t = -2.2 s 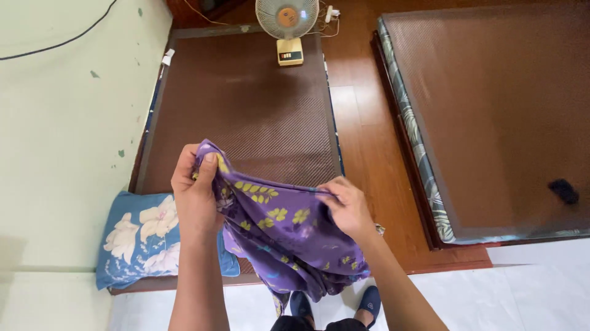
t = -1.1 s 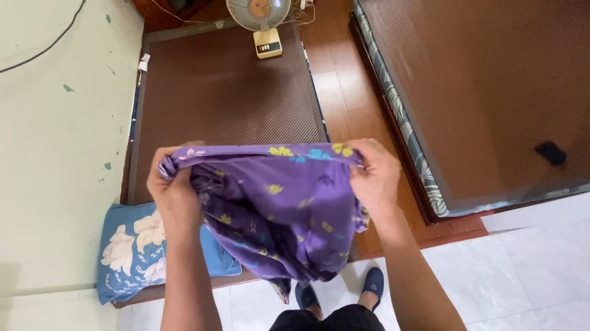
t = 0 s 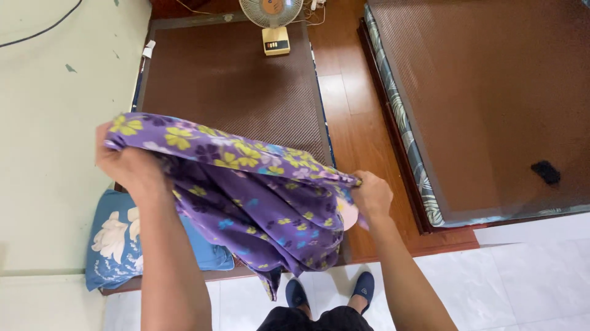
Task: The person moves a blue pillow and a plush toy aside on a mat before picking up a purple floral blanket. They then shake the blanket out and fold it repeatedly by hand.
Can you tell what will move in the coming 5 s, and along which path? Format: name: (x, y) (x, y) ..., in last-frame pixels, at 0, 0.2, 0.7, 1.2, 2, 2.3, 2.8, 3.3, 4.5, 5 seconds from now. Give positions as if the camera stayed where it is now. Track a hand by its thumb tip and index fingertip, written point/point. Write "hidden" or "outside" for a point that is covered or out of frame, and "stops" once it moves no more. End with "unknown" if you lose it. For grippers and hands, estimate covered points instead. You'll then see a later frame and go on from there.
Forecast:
purple floral blanket: (258, 198) (242, 198) (265, 219) (231, 217) (294, 220) (312, 213) (315, 205) (337, 233) (310, 245) (330, 223)
left hand: (137, 130)/(138, 122) (108, 134)/(105, 134) (154, 153)/(153, 150) (75, 175)/(72, 173) (138, 196)/(134, 186) (165, 189)/(162, 178) (173, 173)/(168, 168) (279, 171)/(270, 153) (269, 163)/(259, 169) (211, 210)/(207, 206)
right hand: (355, 182)/(352, 175) (365, 176)/(366, 169) (349, 168)/(347, 162) (361, 188)/(352, 182) (439, 147)/(432, 141) (472, 116)/(466, 110) (468, 101)/(468, 92) (303, 177)/(291, 121) (321, 165)/(322, 160) (388, 117)/(390, 118)

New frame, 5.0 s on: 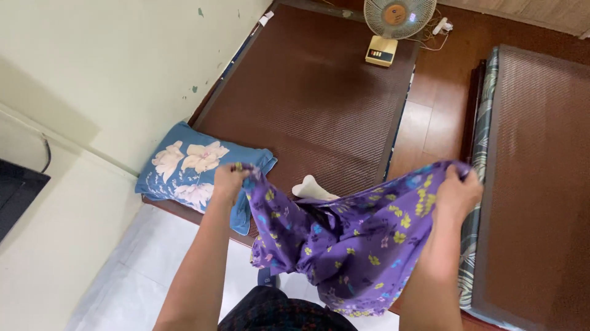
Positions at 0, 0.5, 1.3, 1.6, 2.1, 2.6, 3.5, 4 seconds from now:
purple floral blanket: (346, 234) (335, 224) (304, 228) (305, 231) (305, 220) (311, 137) (302, 156) (285, 138)
left hand: (250, 171)/(249, 165) (188, 105)/(185, 108) (303, 185)/(303, 182) (306, 203)/(302, 183) (291, 142)/(297, 132) outside outside unknown
right hand: (458, 164)/(459, 165) (546, 163)/(542, 165) (310, 185)/(312, 181) (316, 193)/(310, 177) (305, 191)/(293, 172) (343, 150)/(355, 143) (334, 177)/(340, 156) (373, 178)/(397, 174)

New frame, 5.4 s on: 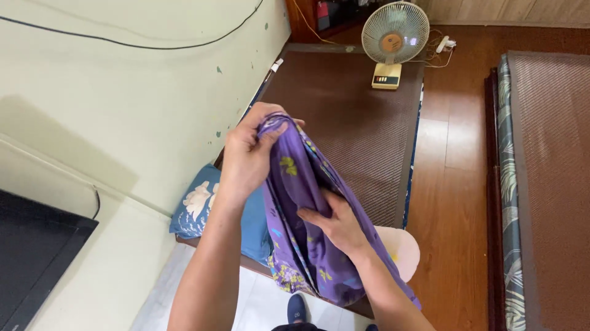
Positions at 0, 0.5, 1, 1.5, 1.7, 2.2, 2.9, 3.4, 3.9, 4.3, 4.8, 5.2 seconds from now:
purple floral blanket: (313, 216) (302, 210) (299, 208) (312, 222) (340, 239) (333, 170) (372, 158) (358, 182) (336, 189) (342, 207) (332, 236) (334, 241)
left hand: (285, 125)/(289, 119) (254, 107)/(256, 102) (241, 108)/(242, 103) (258, 134)/(246, 111) (346, 218)/(353, 155) (299, 71)/(294, 53) (265, 33)/(257, 23) (317, 85)/(315, 74) (278, 99)/(275, 95) (279, 154)/(280, 145) (297, 189)/(296, 180) (305, 195)/(306, 187)
right hand: (299, 213)/(303, 192) (309, 223)/(310, 211) (344, 215)/(346, 201) (362, 198)/(366, 191) (347, 192)/(346, 183) (355, 192)/(385, 150) (567, 187)/(568, 159) (403, 220)/(403, 201) (422, 232)/(429, 237) (423, 213)/(464, 201) (383, 237)/(378, 226) (367, 238)/(361, 221)

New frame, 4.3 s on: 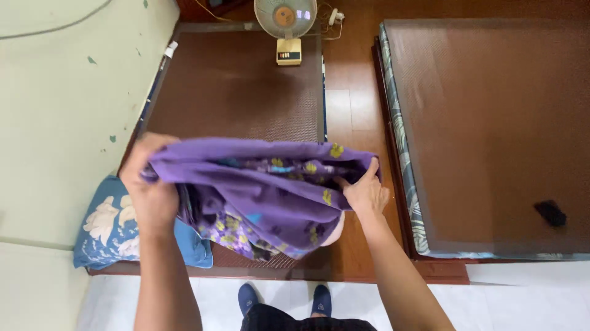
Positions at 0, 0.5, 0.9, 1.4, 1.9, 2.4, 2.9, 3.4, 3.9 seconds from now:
purple floral blanket: (263, 193) (260, 224) (261, 229) (258, 204) (264, 209) (272, 223) (267, 222) (260, 223) (252, 220)
left hand: (174, 153)/(172, 143) (209, 186)/(206, 178) (218, 191)/(217, 182) (167, 190)/(160, 180) (167, 202)/(161, 199) (171, 211)/(167, 205) (175, 203)/(173, 197) (155, 197)/(152, 181) (149, 186)/(148, 177)
right hand: (340, 181)/(370, 163) (310, 212)/(303, 203) (295, 217)/(286, 202) (351, 166)/(346, 156) (389, 166)/(394, 155) (388, 194)/(378, 184) (392, 183)/(393, 183) (394, 196)/(394, 194) (392, 199)/(411, 191)

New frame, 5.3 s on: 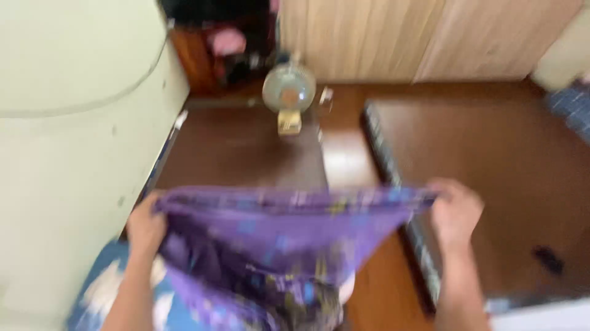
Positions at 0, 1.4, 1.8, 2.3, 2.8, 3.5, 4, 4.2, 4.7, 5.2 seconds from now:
purple floral blanket: (277, 248) (241, 219) (178, 188) (237, 238) (237, 207) (246, 232) (246, 210) (250, 208) (260, 213) (302, 217)
left hand: (156, 205)/(163, 191) (228, 161)/(228, 149) (143, 110)/(130, 94) (243, 213)/(239, 157) (163, 142)/(159, 140) (234, 187)/(229, 179) (221, 178)/(218, 171) (213, 174)/(210, 169) (188, 175)/(182, 172) (209, 169)/(207, 169)
right hand: (437, 198)/(426, 183) (264, 212)/(270, 182) (251, 233)/(261, 199) (267, 203)/(267, 191) (324, 221)/(333, 213) (288, 198)/(290, 180) (315, 217)/(313, 221) (328, 213)/(339, 208) (386, 199)/(384, 198) (425, 204)/(429, 196)

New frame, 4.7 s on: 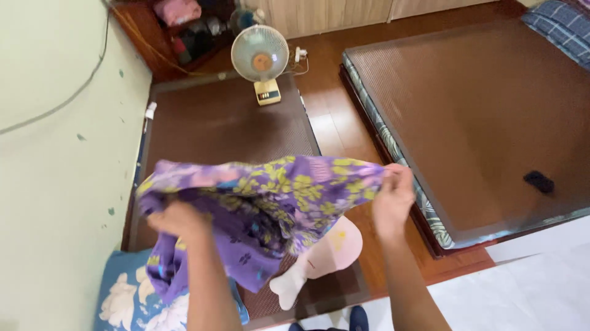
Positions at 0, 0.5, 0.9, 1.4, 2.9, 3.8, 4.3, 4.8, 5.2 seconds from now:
purple floral blanket: (258, 210) (303, 206) (320, 202) (339, 198) (293, 210) (317, 244) (335, 227) (320, 222) (325, 218)
left hand: (171, 183)/(164, 181) (193, 174)/(191, 174) (216, 170)/(211, 166) (219, 171)/(211, 166) (292, 206)/(283, 188) (320, 181)/(305, 168) (334, 199)/(318, 173) (318, 182)/(304, 162) (314, 183)/(299, 158)
right hand: (387, 171)/(384, 171) (425, 168)/(428, 159) (428, 154)/(422, 150) (448, 116)/(455, 109) (303, 226)/(294, 183) (310, 204)/(309, 196) (331, 176)/(336, 170) (323, 163)/(329, 163) (313, 146)/(319, 139)

